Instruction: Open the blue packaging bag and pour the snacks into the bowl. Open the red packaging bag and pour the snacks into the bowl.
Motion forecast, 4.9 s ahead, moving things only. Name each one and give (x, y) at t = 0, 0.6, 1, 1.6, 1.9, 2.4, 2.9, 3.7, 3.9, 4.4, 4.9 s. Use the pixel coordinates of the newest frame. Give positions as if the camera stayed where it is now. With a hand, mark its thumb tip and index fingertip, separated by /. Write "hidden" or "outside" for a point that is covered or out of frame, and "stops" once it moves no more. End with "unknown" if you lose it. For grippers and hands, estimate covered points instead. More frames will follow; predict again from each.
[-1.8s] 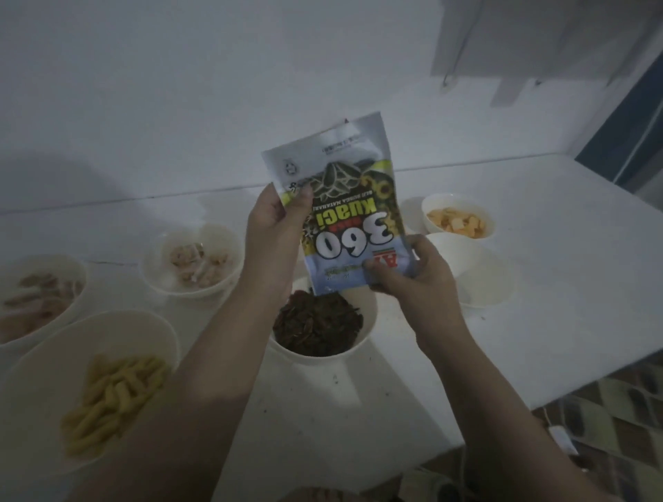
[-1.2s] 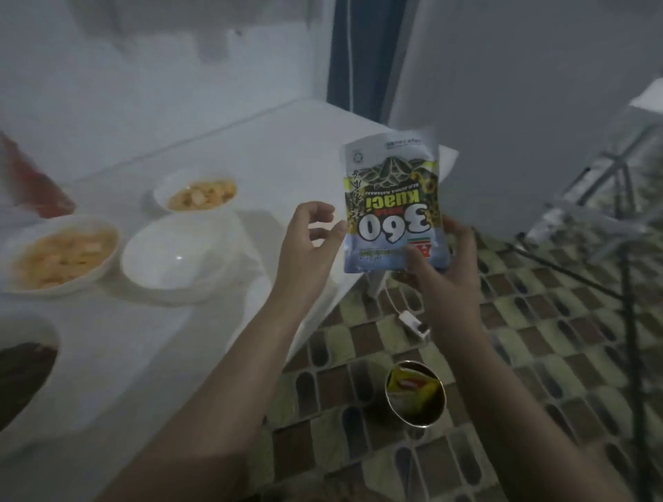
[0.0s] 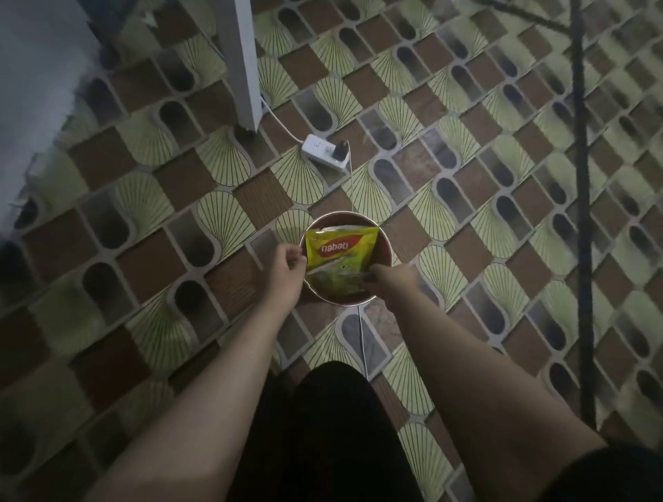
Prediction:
blue kuaci snack bag: (340, 281) (362, 289) (362, 289) hidden hidden hidden hidden hidden hidden hidden hidden
left hand: (304, 255)/(303, 250) (318, 205)/(330, 153) unknown
right hand: (365, 275)/(376, 279) (404, 185)/(403, 168) unknown

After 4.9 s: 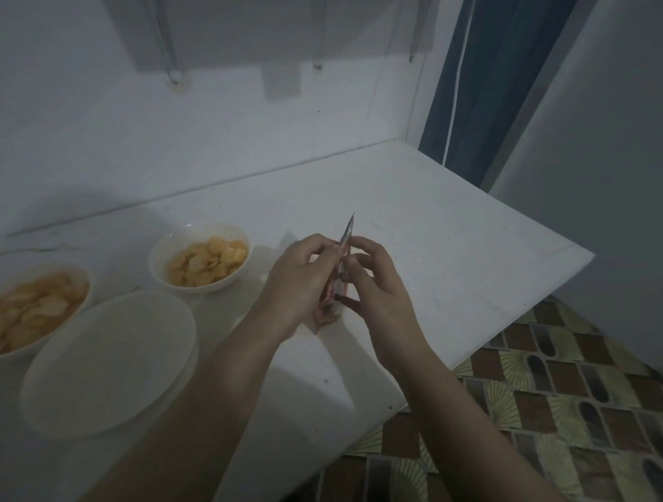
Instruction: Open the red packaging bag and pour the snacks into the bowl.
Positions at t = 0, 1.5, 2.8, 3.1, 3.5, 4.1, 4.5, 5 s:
red snack bag: (335, 277) (332, 269) outside outside outside outside outside outside
left hand: (336, 242)/(348, 255) (315, 238)/(298, 264) outside/(39, 210) outside/(29, 247) outside/(1, 224) outside outside outside
right hand: (352, 256)/(343, 243) (355, 254)/(368, 276) (51, 214)/(65, 246) outside outside (57, 274)/(61, 275) (74, 276)/(70, 283) (73, 278)/(57, 289)

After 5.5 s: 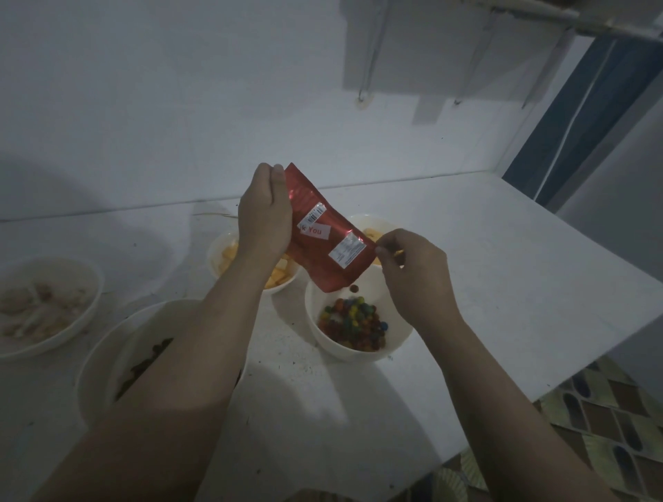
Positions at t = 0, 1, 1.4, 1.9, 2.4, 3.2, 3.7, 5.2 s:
red snack bag: (325, 232) (334, 247) (347, 262) (369, 264) (379, 254) (378, 256) (394, 238) outside
left hand: (277, 165)/(281, 190) (305, 178)/(306, 203) (334, 188)/(327, 215) (340, 204)/(344, 207) (349, 196)/(354, 204) (377, 238)/(363, 217) (367, 257)/(363, 236) outside
right hand: (383, 243)/(377, 246) (382, 269)/(379, 271) (351, 193)/(345, 207) (416, 217)/(399, 229) (435, 227)/(402, 226) (401, 231)/(399, 229) (423, 213)/(417, 209) outside

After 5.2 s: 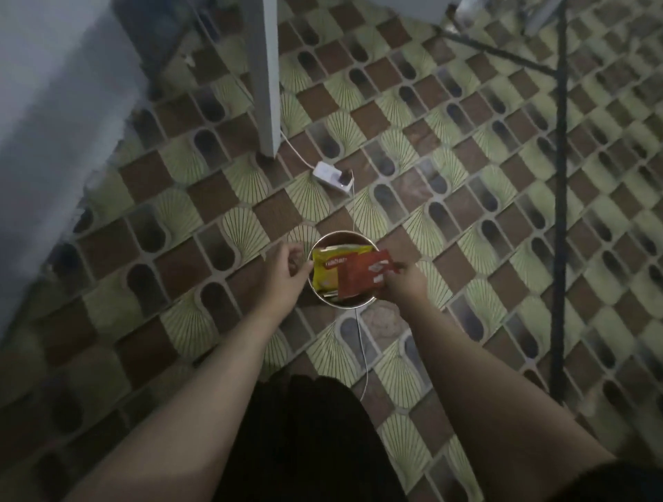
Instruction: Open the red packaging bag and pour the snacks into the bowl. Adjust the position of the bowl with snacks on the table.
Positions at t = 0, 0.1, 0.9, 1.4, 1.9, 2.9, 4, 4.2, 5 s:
red snack bag: (363, 273) (353, 275) (371, 299) hidden hidden hidden hidden hidden hidden
left hand: (310, 260)/(304, 248) (308, 264)/(303, 254) (224, 68)/outside unknown
right hand: (383, 277)/(389, 269) (366, 277)/(372, 279) (342, 26)/outside unknown

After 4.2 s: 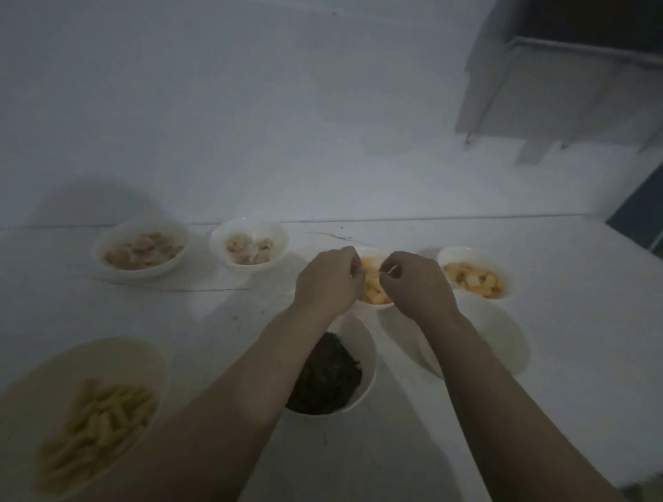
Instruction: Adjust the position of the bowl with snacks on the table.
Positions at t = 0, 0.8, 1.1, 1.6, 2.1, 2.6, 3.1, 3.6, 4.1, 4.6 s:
small white bowl of orange crackers: (373, 278) (365, 268) (353, 236) (340, 235) stops
small white bowl of orange crackers: (473, 275) (466, 265) (430, 238) (416, 233) stops
large white bowl for colorful candies: (480, 334) (480, 334) (480, 334) (480, 334) (480, 334) (460, 322) (420, 284) stops
large white bowl of dark seeds: (324, 364) (324, 364) (324, 364) (324, 364) (324, 364) (314, 343) (322, 293) (326, 294) (326, 294) (314, 291)
large white bowl of yellow sticks: (83, 422) (83, 422) (83, 422) (83, 422) (83, 422) (83, 422) (83, 422) (83, 422) (95, 343) (173, 299)
left hand: (360, 263)/(358, 264) (393, 276)/(393, 274) (371, 251)/(375, 245) (357, 254)/(361, 243) (394, 289)/(383, 269) (356, 370)/(358, 344) (349, 323)/(352, 311) (208, 379)/(173, 359) (134, 369)/(161, 341) (203, 327)/(219, 309)
right hand: (385, 271)/(379, 271) (451, 278)/(443, 277) (427, 251)/(413, 250) (417, 248)/(402, 247) (427, 274)/(415, 269) (452, 354)/(430, 340) (419, 320)/(402, 296) (281, 348)/(266, 325) (249, 324)/(251, 298) (285, 325)/(273, 296)

